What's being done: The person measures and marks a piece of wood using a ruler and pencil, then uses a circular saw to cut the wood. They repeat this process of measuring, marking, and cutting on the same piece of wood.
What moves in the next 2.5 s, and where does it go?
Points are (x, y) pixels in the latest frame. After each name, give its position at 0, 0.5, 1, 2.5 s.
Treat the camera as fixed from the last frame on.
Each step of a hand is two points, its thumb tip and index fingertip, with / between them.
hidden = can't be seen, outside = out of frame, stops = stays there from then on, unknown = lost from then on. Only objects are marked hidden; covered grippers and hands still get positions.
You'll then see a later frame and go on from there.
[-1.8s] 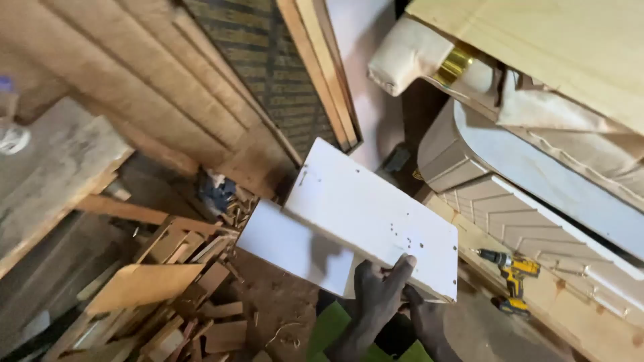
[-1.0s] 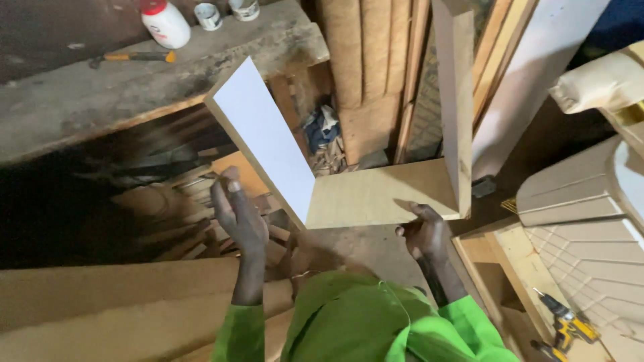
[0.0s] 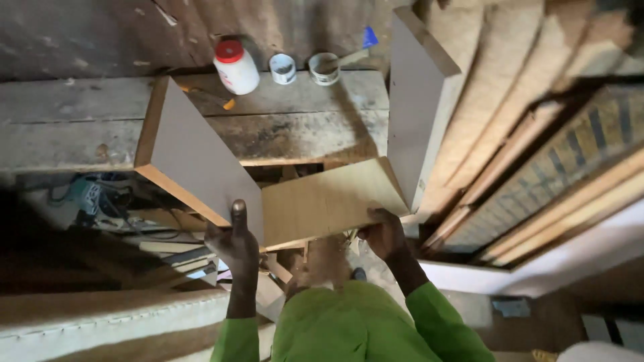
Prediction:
U-shaped white and wood panel assembly: (327, 201) (306, 130) (302, 128) (312, 129)
left hand: (236, 202)/(231, 203) (246, 120)/(226, 114) (257, 130)/(233, 124) (304, 221)/(286, 210)
right hand: (369, 209)/(367, 205) (338, 135)/(336, 156) (365, 159)/(369, 164) (379, 153)/(379, 155)

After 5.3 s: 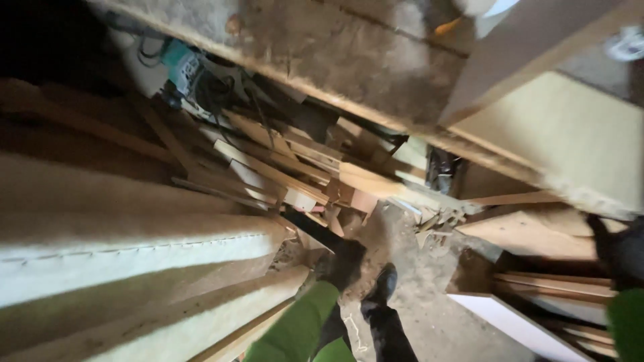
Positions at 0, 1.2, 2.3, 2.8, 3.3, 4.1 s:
U-shaped white and wood panel assembly: (558, 141) (558, 141) (558, 141) (558, 141) (558, 141) (598, 131)
black-faced wood strip: (317, 231) (528, 284) outside outside outside (491, 167)
left hand: (358, 259)/(357, 253) (634, 226)/(530, 173) outside outside (562, 179)/(579, 171) (525, 164)/(536, 122)
right hand: (591, 216)/(623, 231) (494, 314)/(503, 299) (550, 289)/(549, 291) outside outside outside

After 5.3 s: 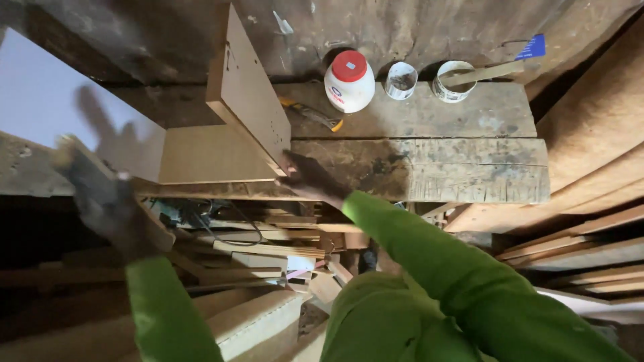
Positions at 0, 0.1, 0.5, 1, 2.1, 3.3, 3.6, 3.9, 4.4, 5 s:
black-faced wood strip: (113, 194) (166, 217) (377, 209) (434, 177) (435, 186) (432, 172) (391, 191) (381, 202) (299, 227) (186, 204)
left hand: (122, 182)/(76, 156) (164, 222)/(143, 189) (395, 233)/(376, 223) (434, 193)/(446, 165) (421, 194)/(420, 174) (421, 183)/(422, 162) (412, 211)/(415, 186) (395, 216)/(386, 205) (321, 226)/(319, 229) (200, 200)/(199, 203)
right hand: (277, 180)/(286, 165) (295, 194)/(294, 166) (409, 212)/(403, 206) (512, 193)/(502, 199) (482, 177)/(486, 173) (485, 193)/(487, 168) (449, 212)/(455, 190) (429, 221)/(432, 198) (350, 235)/(349, 220) (338, 231)/(345, 188)

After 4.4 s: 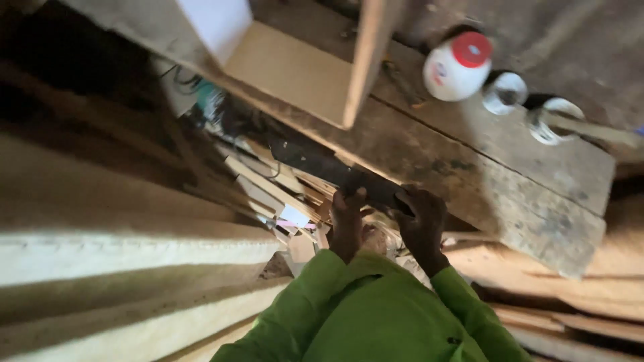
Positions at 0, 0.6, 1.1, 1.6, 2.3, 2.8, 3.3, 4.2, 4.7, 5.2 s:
black-faced wood strip: (342, 176) (245, 98) (262, 97) (276, 169) (488, 210) (499, 199) (511, 203) (504, 209) outside outside
left hand: (365, 185)/(357, 188) (261, 101)/(255, 104) (274, 102)/(270, 103) (299, 167)/(287, 178) (501, 235)/(493, 220) (497, 216)/(504, 189) (511, 218)/(515, 193) (496, 218)/(497, 195) outside outside
right hand: (388, 207)/(395, 193) (374, 199)/(405, 163) (385, 213)/(408, 162) (399, 210)/(424, 176) (556, 263)/(554, 250) (545, 259)/(570, 249) (529, 271)/(581, 262) (499, 274)/(508, 265) outside outside

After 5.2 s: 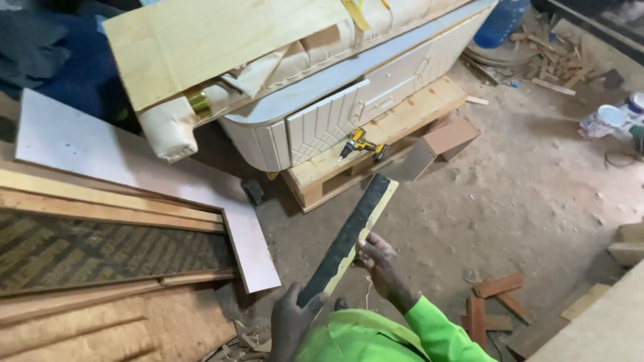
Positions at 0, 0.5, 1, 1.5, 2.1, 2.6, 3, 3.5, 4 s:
black-faced wood strip: (342, 251) (413, 193) (419, 110) (373, 39) (366, 33) (363, 48) (355, 73) (320, 129) (315, 315)
yellow try square ruler: (354, 12) (354, 12) (354, 12) (354, 12) (354, 12) (354, 12) outside (312, 51) (279, 124)
left hand: (324, 295)/(311, 300) (407, 218)/(392, 215) (420, 127)/(408, 107) (396, 38)/(376, 32) (394, 18)/(370, 24) (390, 34)/(369, 37) (381, 66)/(360, 67) (354, 136)/(325, 144) (354, 304)/(334, 341)
right hand: (358, 243)/(355, 246) (414, 193)/(408, 188) (422, 96)/(424, 109) (406, 2)/(404, 16) outside outside (356, 9)/(363, 14) unknown

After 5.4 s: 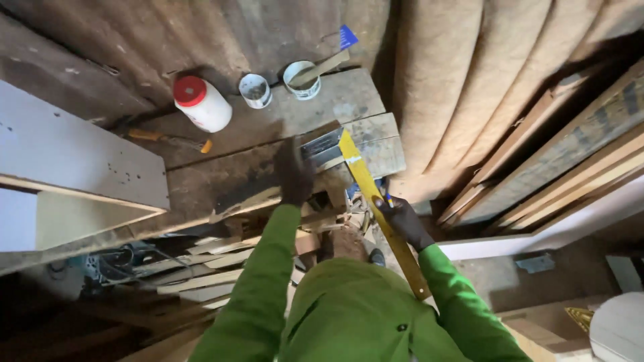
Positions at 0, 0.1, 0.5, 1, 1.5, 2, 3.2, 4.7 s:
yellow try square ruler: (382, 213) (374, 210) (369, 196) stops
orange pencil with blue end: hidden (379, 198) (377, 190) (391, 139) (360, 134) (363, 135) (356, 134) (366, 141)
left hand: (312, 155)/(299, 137) (324, 142)/(311, 127) (336, 142)/(319, 132) (335, 139)/(323, 127) stops
right hand: (376, 199)/(382, 213) (369, 200)/(378, 213) (369, 201)/(380, 209) (400, 135)/(391, 139) (360, 139)/(358, 130) (365, 142)/(360, 134) (365, 148)/(358, 138) (369, 149)/(366, 139)

